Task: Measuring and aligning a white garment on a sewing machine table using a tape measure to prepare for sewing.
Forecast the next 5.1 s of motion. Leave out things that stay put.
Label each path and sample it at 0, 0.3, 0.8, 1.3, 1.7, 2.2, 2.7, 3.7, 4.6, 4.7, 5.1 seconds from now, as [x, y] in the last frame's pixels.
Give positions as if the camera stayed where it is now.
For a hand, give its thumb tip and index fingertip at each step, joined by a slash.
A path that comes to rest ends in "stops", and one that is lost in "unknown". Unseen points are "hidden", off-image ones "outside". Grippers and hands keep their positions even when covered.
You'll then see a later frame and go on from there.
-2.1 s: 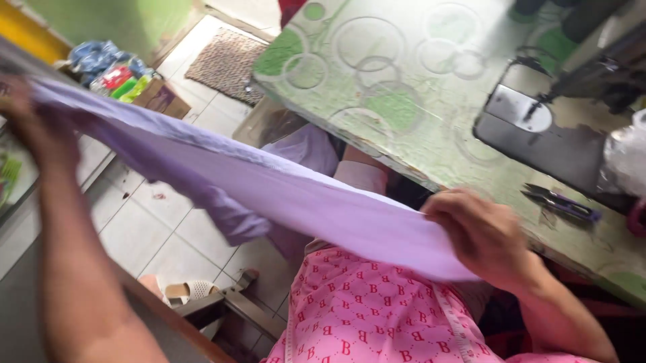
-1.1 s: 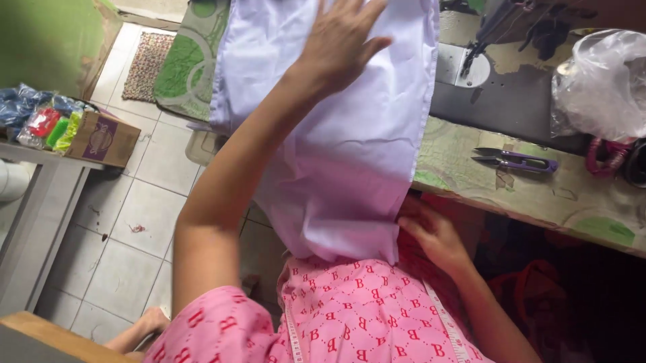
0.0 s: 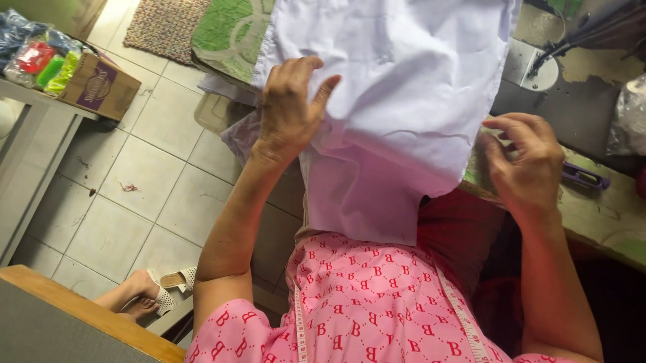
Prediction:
pale lavender-white garment: [384, 86] [385, 85] [388, 91] [379, 89] [368, 90] [370, 87] [358, 79] [386, 72] [380, 71] [381, 70] [369, 80]
left hand: [339, 79]/[321, 66] [359, 83]/[353, 67] [359, 57]/[362, 38] [344, 61]/[339, 43] [444, 153]/[457, 147] [458, 123]/[466, 118] [462, 134]/[472, 88] [480, 143]/[492, 107] [483, 117]/[488, 103] [484, 122]/[487, 104] [479, 125]/[485, 107]
right hand: [487, 134]/[485, 123] [475, 132]/[480, 111] [462, 146]/[478, 116] [462, 175]/[477, 120] [484, 158]/[465, 159] [477, 178]/[455, 167] [423, 196]/[426, 194] [479, 209]/[478, 197] [520, 116]/[495, 111] [518, 115]/[496, 109] [505, 113]/[488, 112]

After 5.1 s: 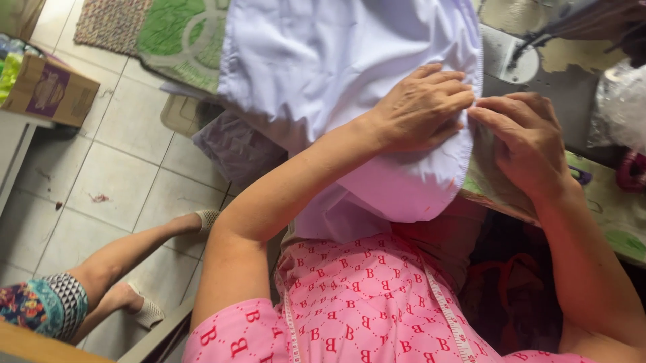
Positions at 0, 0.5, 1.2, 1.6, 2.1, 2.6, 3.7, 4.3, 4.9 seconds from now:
pale lavender-white garment: [343, 81] [350, 84] [344, 78] [355, 63] [372, 58] [372, 46] [378, 34] [383, 37] [399, 28]
left hand: [462, 125]/[468, 106] [463, 121]/[457, 113] [460, 122]/[469, 103] [466, 122]/[479, 101] [481, 48]/[496, 50] [503, 61]/[500, 51] outside [481, 83]/[499, 77] [508, 58]/[516, 54]
right hand: [489, 112]/[471, 111] [498, 118]/[466, 116] [501, 119]/[474, 115] [508, 113]/[484, 106] [525, 98]/[503, 94] [526, 100]/[505, 91] [526, 117]/[503, 87] [528, 119]/[510, 87] [551, 89]/[528, 68]

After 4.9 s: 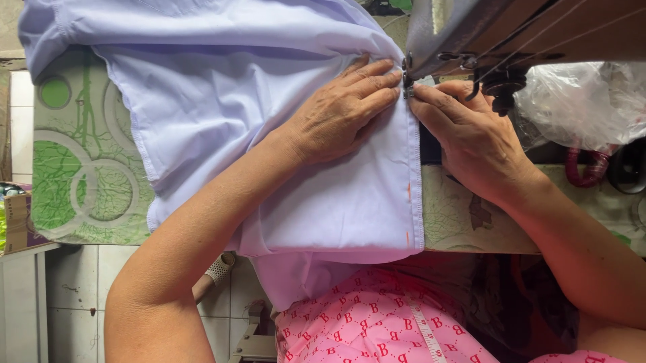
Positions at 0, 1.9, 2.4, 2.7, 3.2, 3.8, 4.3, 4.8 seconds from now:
pale lavender-white garment: [264, 116] [271, 130] [272, 133] [276, 131] [277, 143] [270, 146] [264, 144] [266, 142]
left hand: [387, 106]/[397, 93] [399, 130]/[407, 119] [400, 138]/[408, 124] [391, 158]/[411, 145] [392, 220]/[400, 189] [385, 228]/[393, 190] [384, 225]/[389, 185] [382, 206]/[388, 168]

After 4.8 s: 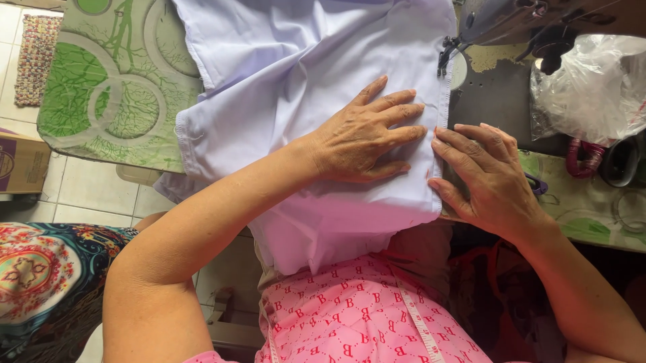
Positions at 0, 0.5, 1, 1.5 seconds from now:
pale lavender-white garment: [308, 91] [305, 88] [326, 99] [317, 100]
left hand: [408, 169]/[421, 133] [410, 147]/[420, 115] [326, 127]/[301, 68] [411, 172]/[434, 134]
right hand: [430, 179]/[434, 144] [434, 158]/[436, 124] [427, 198]/[433, 130] [418, 213]/[425, 166]

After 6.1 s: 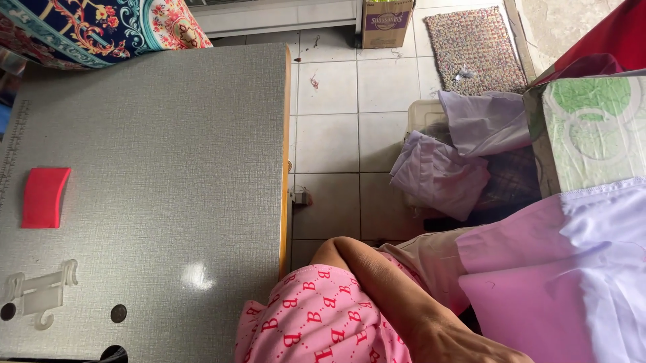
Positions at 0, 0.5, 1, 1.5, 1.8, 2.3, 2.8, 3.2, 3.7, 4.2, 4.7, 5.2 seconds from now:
pale lavender-white garment: [596, 267] [596, 267] [596, 267] outside outside outside outside outside outside outside outside outside

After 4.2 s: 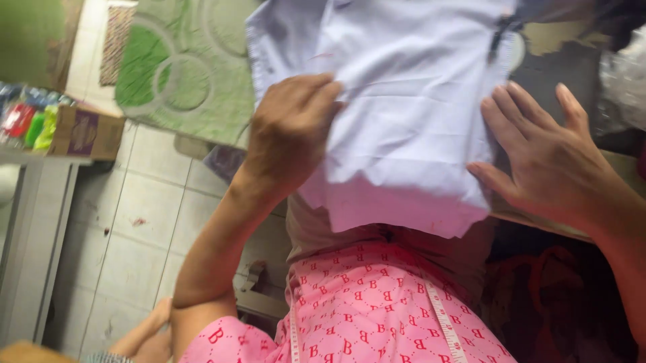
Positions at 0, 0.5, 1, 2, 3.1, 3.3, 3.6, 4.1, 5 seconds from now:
pale lavender-white garment: [389, 81] [386, 98] [379, 100] [383, 84] [380, 66] [382, 60] [382, 52] [376, 120] [395, 102]
left hand: [338, 102]/[336, 87] [289, 192]/[294, 199] [327, 183]/[325, 184] [448, 164]/[466, 152] [458, 134]/[475, 108] [459, 120]/[478, 96] [464, 99]/[481, 79] [472, 81]/[476, 69] [454, 183]/[457, 182]
right hand: [475, 169]/[487, 105] [474, 195]/[477, 155] [455, 208]/[480, 165] [484, 209]/[483, 192] [483, 177]/[496, 156] [486, 166]/[499, 144] [488, 152]/[502, 129] [491, 175]/[506, 117] [506, 204]/[493, 197]

